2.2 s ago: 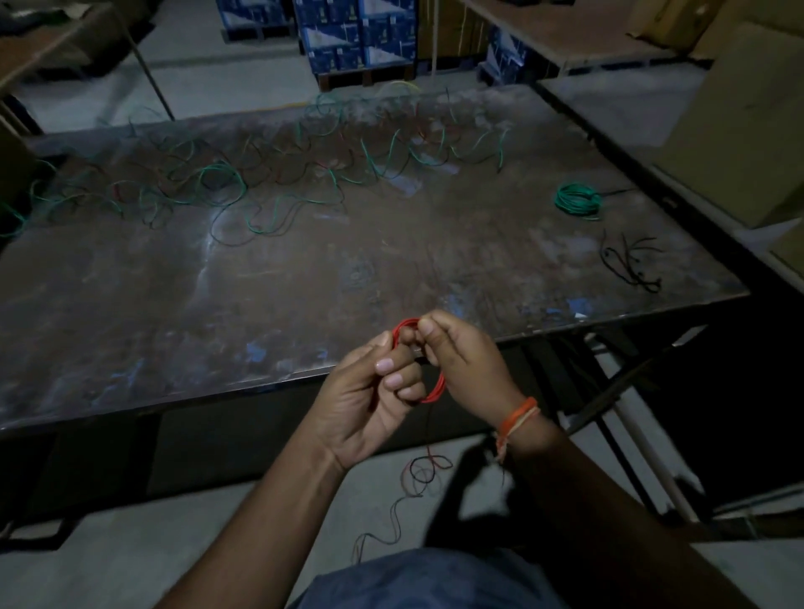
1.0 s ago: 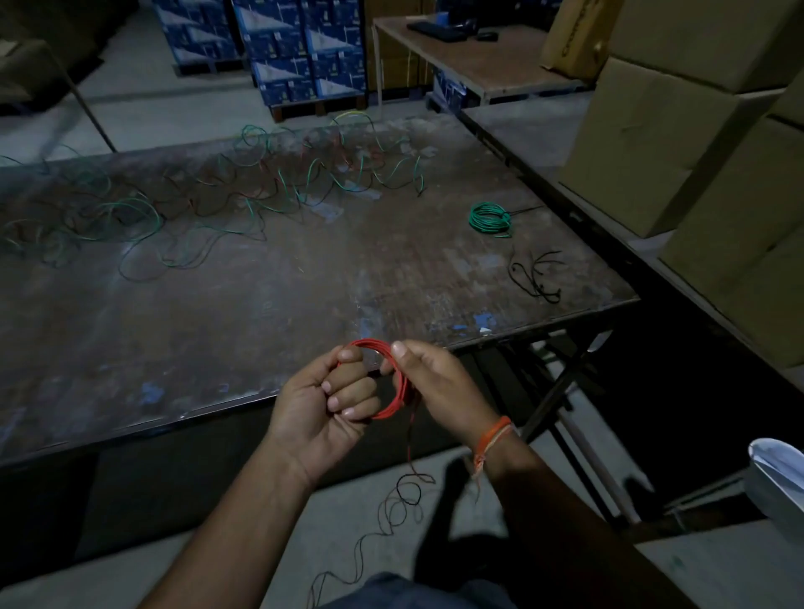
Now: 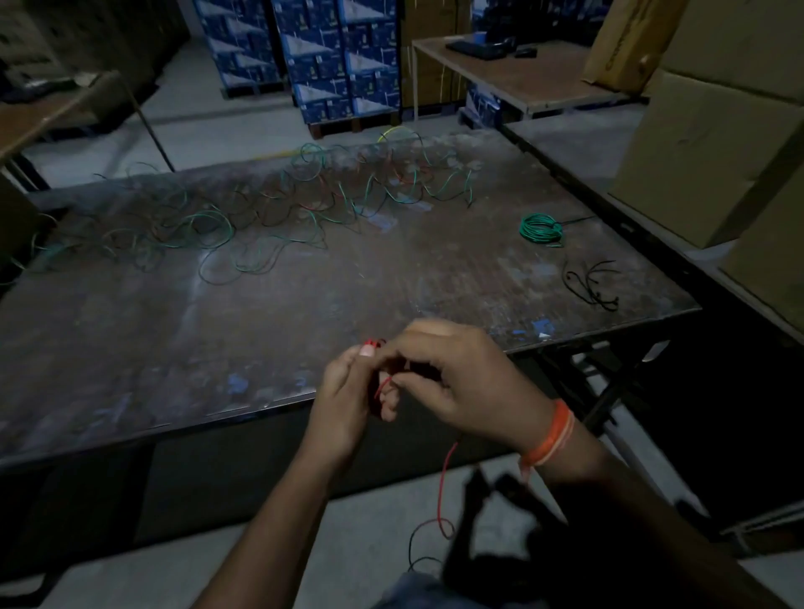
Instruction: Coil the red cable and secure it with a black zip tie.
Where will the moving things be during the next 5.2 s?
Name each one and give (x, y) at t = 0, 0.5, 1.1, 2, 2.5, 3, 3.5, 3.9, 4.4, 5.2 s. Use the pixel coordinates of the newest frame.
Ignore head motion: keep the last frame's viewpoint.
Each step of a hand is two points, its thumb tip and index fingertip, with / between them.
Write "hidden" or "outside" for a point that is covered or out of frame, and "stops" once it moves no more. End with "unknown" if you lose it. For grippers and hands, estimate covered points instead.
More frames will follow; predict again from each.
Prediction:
red cable: (379, 374) (357, 405) (345, 408) (368, 395) (385, 382) (386, 378) (383, 382) (385, 388) (329, 358) (363, 378)
left hand: (372, 341)/(393, 372) (337, 374)/(348, 397) (321, 374)/(318, 398) (348, 364)/(358, 374) (360, 354)/(387, 360) (364, 349)/(391, 353) (362, 347)/(373, 362) (369, 352)/(374, 368) (303, 344)/(295, 350) (354, 357)/(364, 389)
right hand: (396, 372)/(383, 357) (367, 356)/(359, 354) (365, 379)/(349, 384) (383, 357)/(383, 372) (402, 342)/(400, 360) (397, 337)/(385, 354) (401, 342)/(398, 359) (402, 348)/(398, 367) (409, 394)/(412, 396) (379, 362)/(375, 355)

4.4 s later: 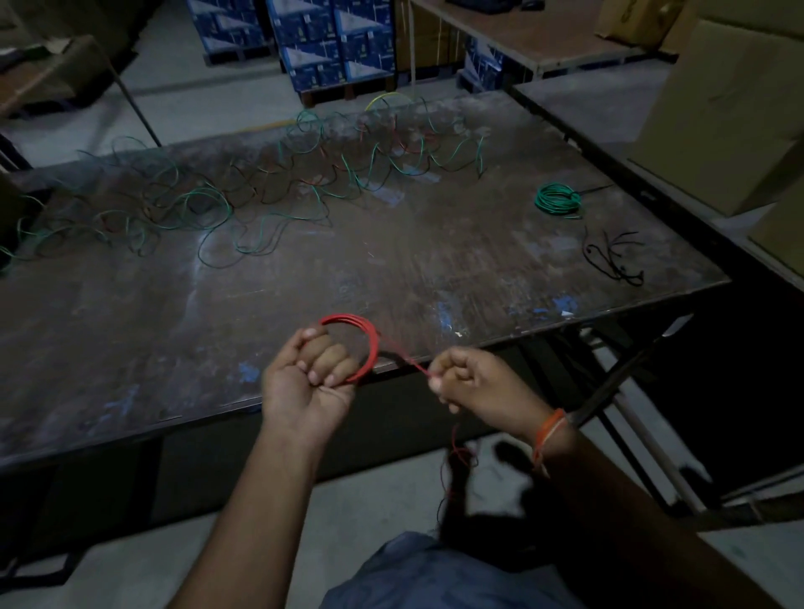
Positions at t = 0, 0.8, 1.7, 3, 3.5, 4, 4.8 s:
red cable: (348, 347) (387, 368) (393, 379) (360, 368) (347, 375) (365, 382) (392, 382)
left hand: (320, 332)/(312, 340) (376, 345)/(389, 379) (371, 347)/(380, 360) (343, 346)/(356, 377) (319, 350)/(326, 366) (333, 350)/(356, 374) (365, 348)/(376, 379)
right hand: (432, 381)/(435, 383) (405, 351)/(401, 344) (408, 345)/(410, 376) (364, 352)/(354, 346) (386, 371)/(384, 363) (390, 334)/(394, 340) (405, 325)/(396, 366)

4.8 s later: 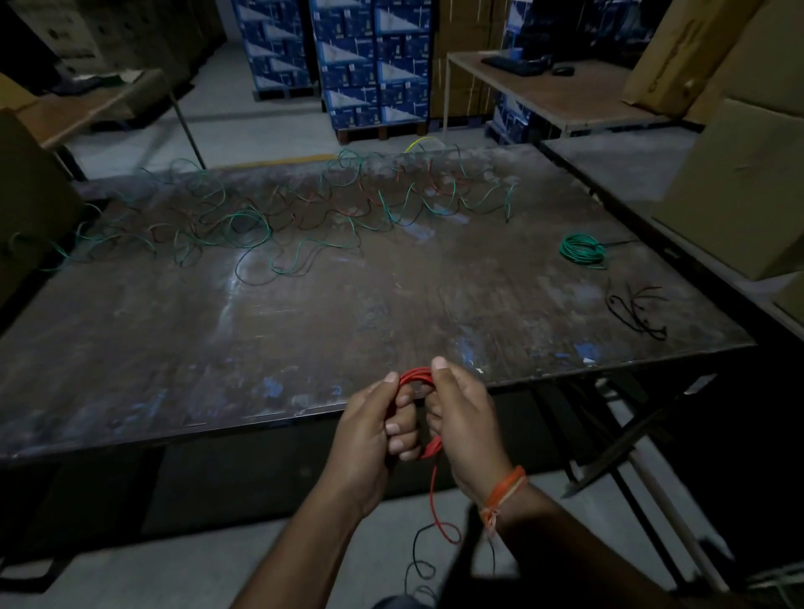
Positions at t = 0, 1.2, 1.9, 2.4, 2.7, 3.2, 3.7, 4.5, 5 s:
red cable: (420, 409) (439, 422) (422, 424) (429, 428) (425, 425) (417, 420) (353, 376) (388, 389) (414, 404)
left hand: (397, 373)/(406, 404) (415, 381)/(428, 409) (390, 389)/(394, 411) (403, 399)/(417, 414) (401, 393)/(402, 409) (389, 383)/(392, 403) (323, 350)/(324, 364) (378, 363)/(386, 398) (396, 369)/(399, 393)
right hand: (437, 355)/(422, 394) (455, 361)/(449, 404) (436, 390)/(424, 381) (447, 391)/(436, 388) (441, 389)/(430, 382) (431, 384)/(422, 383) (435, 454)/(425, 452) (404, 372)/(390, 363) (421, 365)/(402, 361)

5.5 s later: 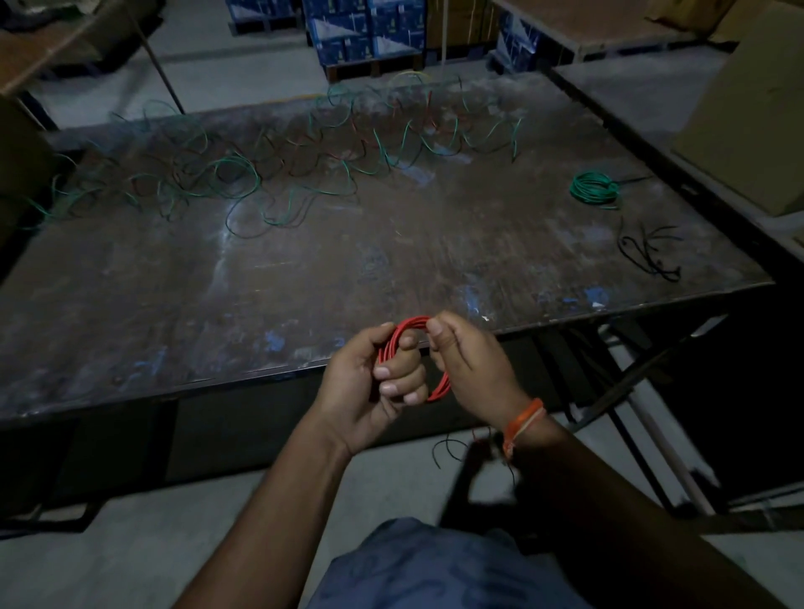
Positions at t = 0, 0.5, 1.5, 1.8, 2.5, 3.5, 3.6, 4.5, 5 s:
red cable: (413, 358) (419, 365) (410, 371) (418, 370) (409, 373) (402, 372) (403, 370) (307, 352) (377, 368)
left hand: (395, 325)/(406, 345) (390, 320)/(406, 348) (380, 342)/(404, 357) (397, 342)/(412, 352) (383, 341)/(391, 356) (375, 339)/(386, 356) (374, 338)/(387, 355) (272, 330)/(275, 339) (374, 345)/(375, 386)
right hand: (432, 319)/(432, 352) (430, 325)/(427, 358) (427, 330)/(421, 363) (425, 326)/(414, 354) (423, 344)/(427, 377) (408, 350)/(405, 370) (408, 348)/(403, 368) (441, 397)/(428, 396) (392, 354)/(386, 349)

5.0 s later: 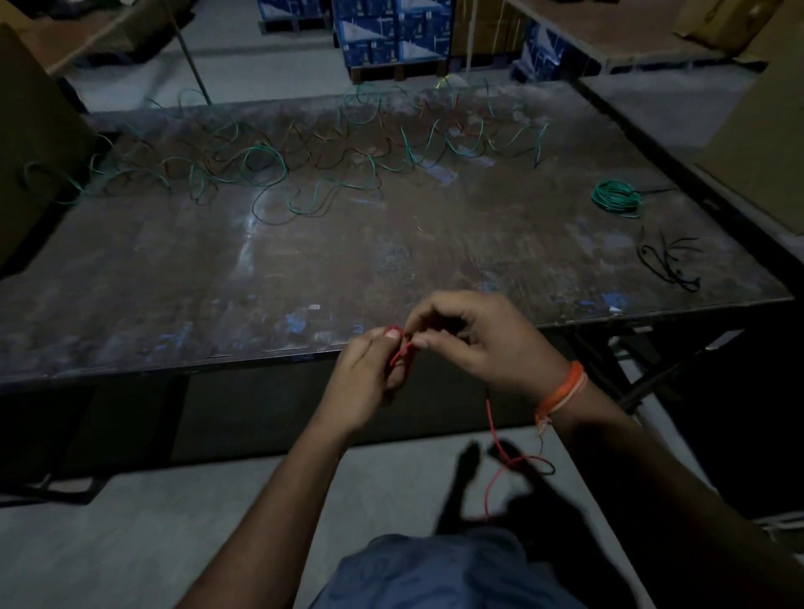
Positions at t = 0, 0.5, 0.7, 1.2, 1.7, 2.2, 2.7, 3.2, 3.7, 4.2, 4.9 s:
red cable: (400, 349) (421, 371) (417, 367) (429, 365) (355, 340) (393, 358) (417, 375) (428, 358) (405, 320) (383, 330) (399, 353)
left hand: (398, 327)/(396, 367) (400, 330)/(405, 353) (400, 328)/(404, 348) (405, 326)/(424, 346) (326, 321)/(328, 324) (382, 323)/(399, 355) (399, 342)/(418, 367) (413, 321)/(427, 337) (376, 292)/(389, 300) (368, 300)/(387, 319) (370, 315)/(377, 338)
right hand: (416, 335)/(411, 330) (429, 315)/(431, 350) (435, 324)/(437, 358) (442, 322)/(443, 359) (461, 362)/(465, 373) (431, 395)/(403, 384) (440, 327)/(439, 324) (443, 309)/(438, 343) (431, 312)/(431, 334) (405, 359)/(408, 365) (421, 305)/(421, 311)

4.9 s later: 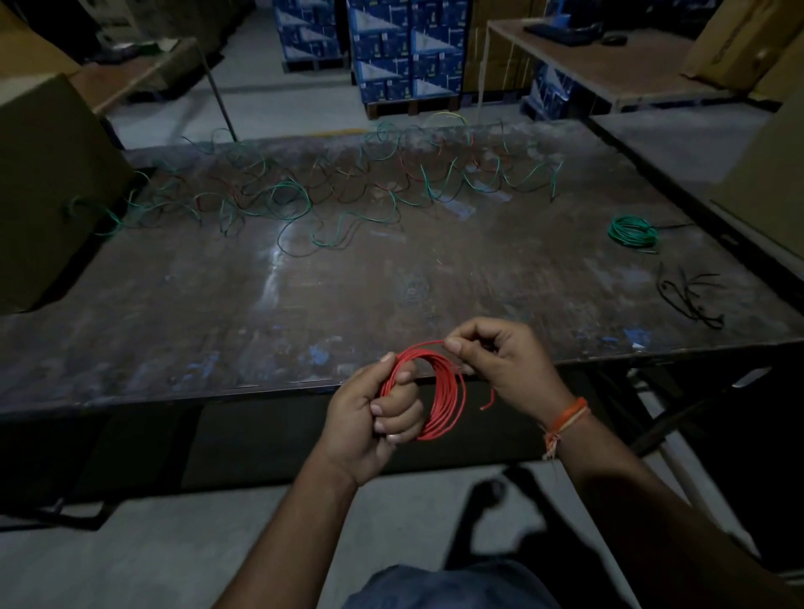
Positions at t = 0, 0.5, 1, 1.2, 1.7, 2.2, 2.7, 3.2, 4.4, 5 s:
red cable: (427, 392) (356, 371) (391, 344) (424, 310) (472, 265) (483, 252) (459, 240) (438, 240) (470, 255) (457, 261)
left hand: (399, 354)/(408, 378) (327, 343)/(329, 352) (366, 314)/(377, 326) (400, 284)/(409, 292) (450, 244)/(461, 249) (465, 230)/(474, 239) (443, 221)/(450, 230) (418, 220)/(423, 224) (462, 220)/(469, 239) (446, 220)/(447, 238)
right hand: (447, 343)/(447, 349) (397, 421)/(379, 412) (407, 373)/(401, 363) (465, 325)/(463, 316) (496, 285)/(493, 268) (515, 264)/(515, 259) (487, 247)/(488, 239) (483, 250)/(476, 239) (481, 229)/(464, 231) (488, 251)/(487, 251)

